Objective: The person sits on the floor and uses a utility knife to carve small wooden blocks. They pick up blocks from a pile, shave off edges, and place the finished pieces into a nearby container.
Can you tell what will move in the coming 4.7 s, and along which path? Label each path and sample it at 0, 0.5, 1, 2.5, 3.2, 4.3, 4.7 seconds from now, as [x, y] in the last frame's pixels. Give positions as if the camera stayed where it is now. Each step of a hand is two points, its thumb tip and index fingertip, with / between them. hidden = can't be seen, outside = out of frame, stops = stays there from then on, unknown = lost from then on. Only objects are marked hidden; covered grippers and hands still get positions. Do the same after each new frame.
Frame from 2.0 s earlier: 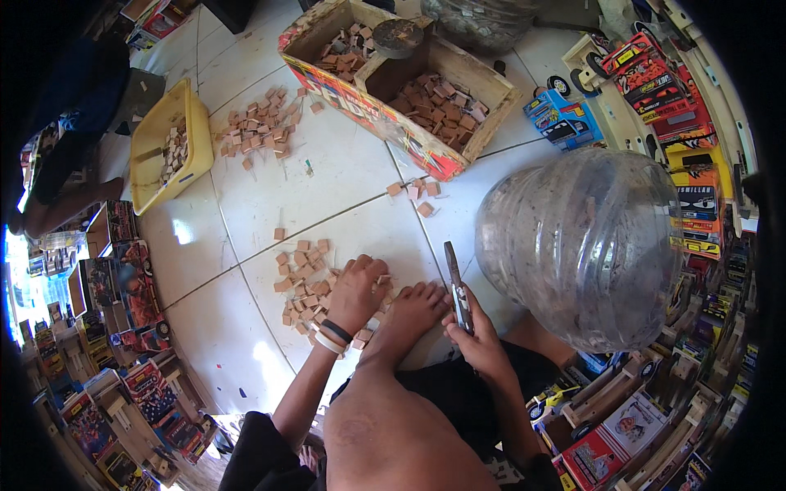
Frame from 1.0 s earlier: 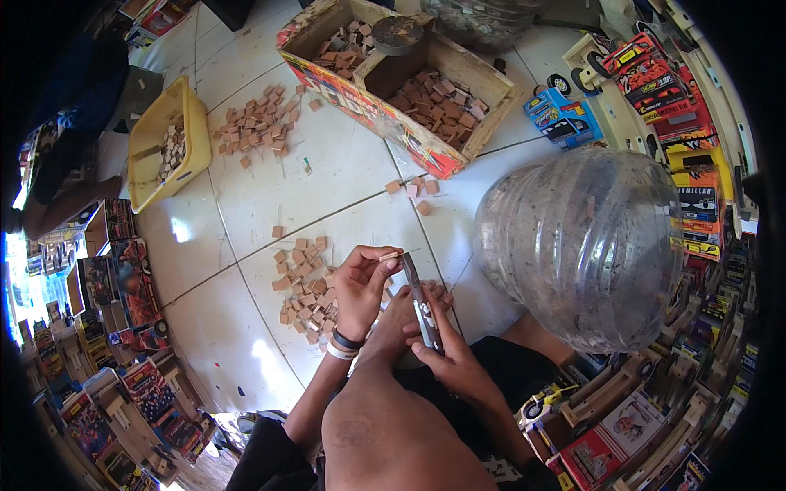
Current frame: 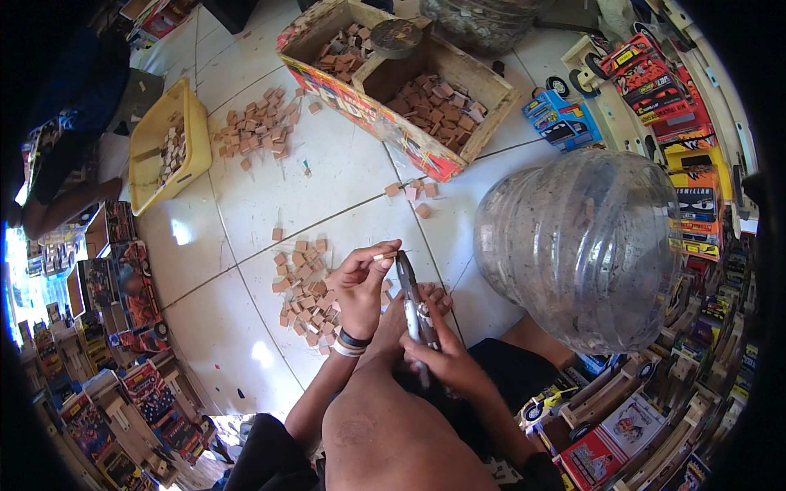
metal pliers: [411, 304] [430, 287] [426, 298] [423, 304] [421, 306] [434, 313] [430, 313]
small wooden block with nail: [382, 255] [374, 237] [388, 252] [383, 255] [381, 258] [402, 268] [406, 268]
left hand: [388, 259]/[388, 248] [376, 239]/[380, 232] [385, 249]/[390, 249] [392, 266]/[390, 256] [393, 266]/[393, 256] [402, 269]/[404, 266] [409, 274]/[410, 270]
right hand: [415, 339]/[419, 285] [426, 321]/[436, 275] [426, 335]/[430, 287] [423, 337]/[429, 290] [422, 339]/[427, 291] [435, 349]/[440, 301] [427, 351]/[435, 300]

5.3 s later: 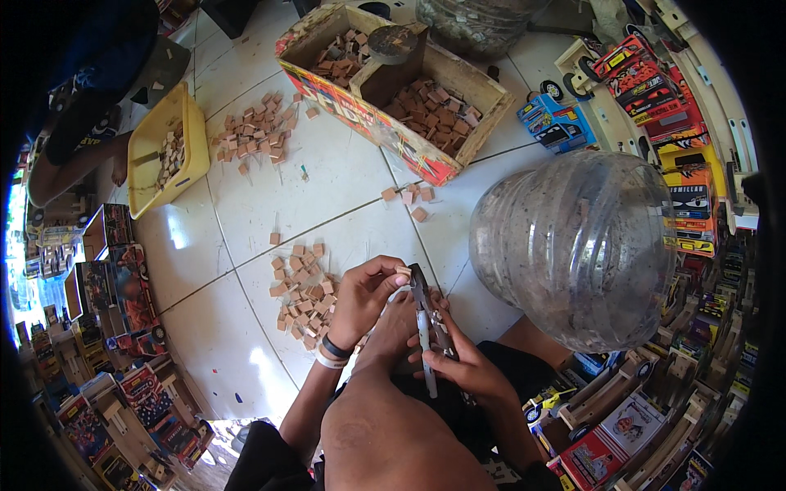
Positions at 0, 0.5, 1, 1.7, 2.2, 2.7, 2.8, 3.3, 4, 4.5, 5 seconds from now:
metal pliers: [425, 314] [429, 316] [456, 297] [446, 295] [417, 307] [418, 304] [412, 309] [421, 291] [418, 305] [416, 310] [424, 312]
small wooden block with nail: [403, 271] [410, 278] [424, 200] stops
small wooden block with nail: hidden hidden hidden [329, 281] [382, 275] [387, 267] [384, 264] [366, 253] [373, 261] [374, 264] [391, 254]
left hand: [405, 278]/[406, 272] [410, 285]/[413, 280] [375, 260]/[369, 246] [341, 284]/[333, 274] [383, 280]/[388, 266] [388, 275]/[391, 260] [388, 269]/[389, 256] [366, 254]/[369, 249] [375, 261]/[379, 260] [392, 266]/[401, 254] [383, 260]/[393, 259]
right hand: [424, 355]/[429, 305] [413, 354]/[416, 346] [442, 319]/[447, 302] [437, 321]/[443, 301] [415, 339]/[425, 304] [412, 339]/[415, 307] [407, 341]/[408, 310] [417, 320]/[429, 277] [417, 333]/[423, 287] [415, 346]/[409, 314] [428, 343]/[417, 319]

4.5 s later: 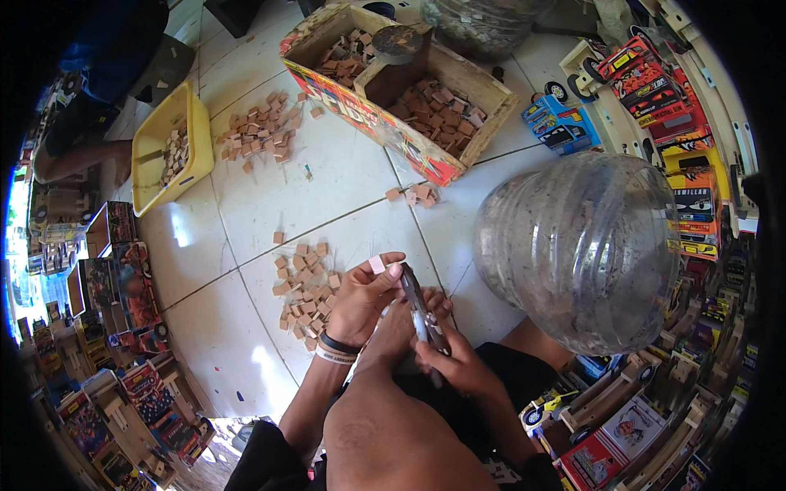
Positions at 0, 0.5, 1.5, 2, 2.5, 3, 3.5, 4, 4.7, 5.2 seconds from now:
metal pliers: [419, 311] [427, 312] [431, 310] [432, 309] [453, 298] [449, 295] [424, 303] [420, 305] [414, 302] [422, 296]
small wooden block with nail: [377, 264] [395, 254] [410, 267] [413, 267] [405, 211] hidden hidden hidden hidden hidden
left hand: [395, 266]/[405, 255] [386, 260]/[396, 260] [405, 270]/[410, 265] [407, 271]/[414, 265] [393, 240]/[391, 229] [337, 278]/[330, 270] [382, 269]/[384, 259] [393, 271]/[395, 262] [391, 265]/[391, 253] [392, 264]/[393, 256]
right hand: [417, 347]/[412, 314] [430, 344]/[419, 319] [426, 340]/[423, 312] [420, 339]/[414, 330] [442, 321]/[447, 304] [438, 320]/[443, 301] [418, 332]/[426, 305] [413, 334]/[425, 301] [405, 335]/[411, 304] [424, 324]/[436, 278]

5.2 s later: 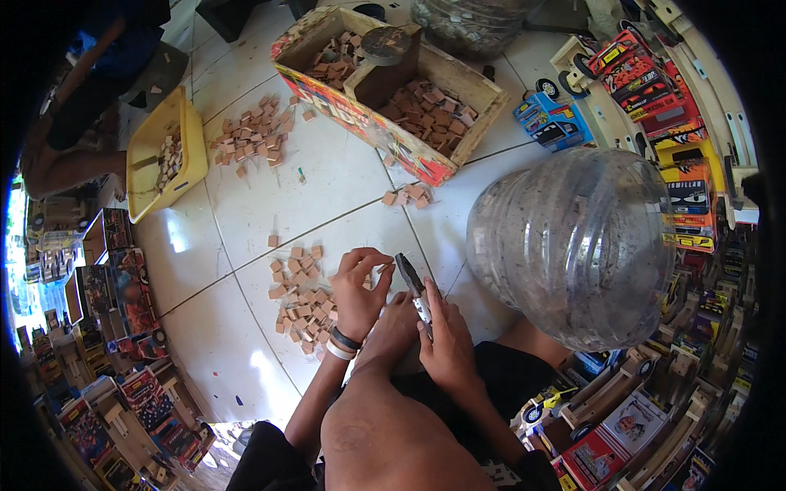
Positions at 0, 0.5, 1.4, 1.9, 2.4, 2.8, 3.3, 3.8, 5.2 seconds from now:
metal pliers: [418, 296] [431, 269] [422, 273] [422, 271] [424, 269] [423, 269] [422, 267] [435, 290] [444, 305]
small wooden block with nail: [384, 266] [397, 242] [389, 251] [387, 249] [392, 249] [390, 247] [388, 247] hidden hidden
left hand: [387, 265]/[388, 257] [395, 245]/[395, 238] [393, 250]/[398, 241] [389, 252]/[399, 241] [391, 251]/[398, 243] [394, 252]/[394, 244] [393, 251]/[395, 243] [303, 162]/[302, 159] [364, 210]/[364, 204]
right hand: [420, 324]/[431, 278] [437, 307]/[436, 256] [439, 299]/[415, 266] [441, 295]/[416, 265] [441, 293]/[415, 263] [441, 294]/[416, 264] [442, 292]/[417, 258] [438, 320]/[450, 279] [435, 325]/[437, 295]

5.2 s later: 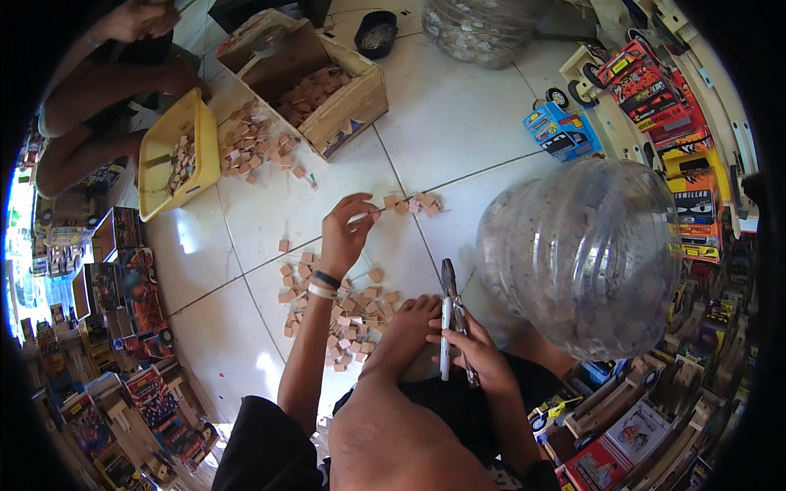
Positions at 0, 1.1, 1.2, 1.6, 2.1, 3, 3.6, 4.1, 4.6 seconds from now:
metal pliers: [452, 313] [428, 309] [428, 309] [424, 307] [419, 305] [409, 309] [426, 290] [423, 304] [423, 304]
small wooden block with nail: [372, 212] [403, 273] [403, 274] [397, 271] [392, 264] [382, 261] [374, 253] [379, 260] [380, 258]
left hand: [375, 217]/[375, 211] [407, 276]/[406, 267] [407, 275]/[406, 266] [400, 274]/[400, 263] [395, 269]/[394, 257] [389, 263]/[388, 250] [371, 249]/[382, 254] [378, 255]/[388, 265] [380, 253]/[389, 265]
right hand: [443, 333]/[446, 303] [432, 350]/[436, 299] [432, 347]/[436, 297] [432, 345]/[430, 293] [421, 349]/[422, 293] [413, 346]/[408, 295] [435, 337]/[433, 284] [430, 344]/[429, 293] [432, 343]/[428, 292]

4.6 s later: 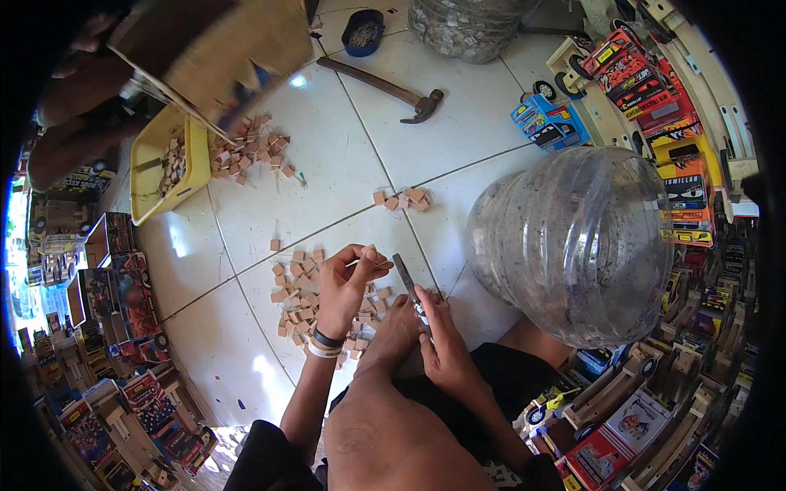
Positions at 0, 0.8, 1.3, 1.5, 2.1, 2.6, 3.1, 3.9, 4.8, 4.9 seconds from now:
metal pliers: [415, 298] [415, 318] [420, 305] [417, 305] [417, 304] [422, 306] [422, 307] [433, 307] [455, 289] [452, 291]
small wooden block with nail: [371, 254] [389, 261] [381, 250] [381, 250] [379, 254] [392, 262] [393, 268] [409, 277] hidden hidden
left hand: [371, 249]/[380, 260] [391, 264]/[400, 262] [383, 252]/[392, 251] [374, 245]/[388, 252] [369, 251]/[380, 249] [396, 272]/[399, 265] [397, 277]/[401, 266] [409, 282]/[416, 275] [372, 278]/[373, 261] [376, 270]/[377, 255]
right hand: [426, 337]/[420, 286] [419, 362]/[420, 299] [421, 352]/[425, 290] [419, 352]/[420, 290] [429, 354]/[424, 287] [427, 355]/[429, 289] [428, 357]/[429, 292] [419, 330]/[426, 331] [445, 312]/[447, 303] [442, 315]/[446, 301]

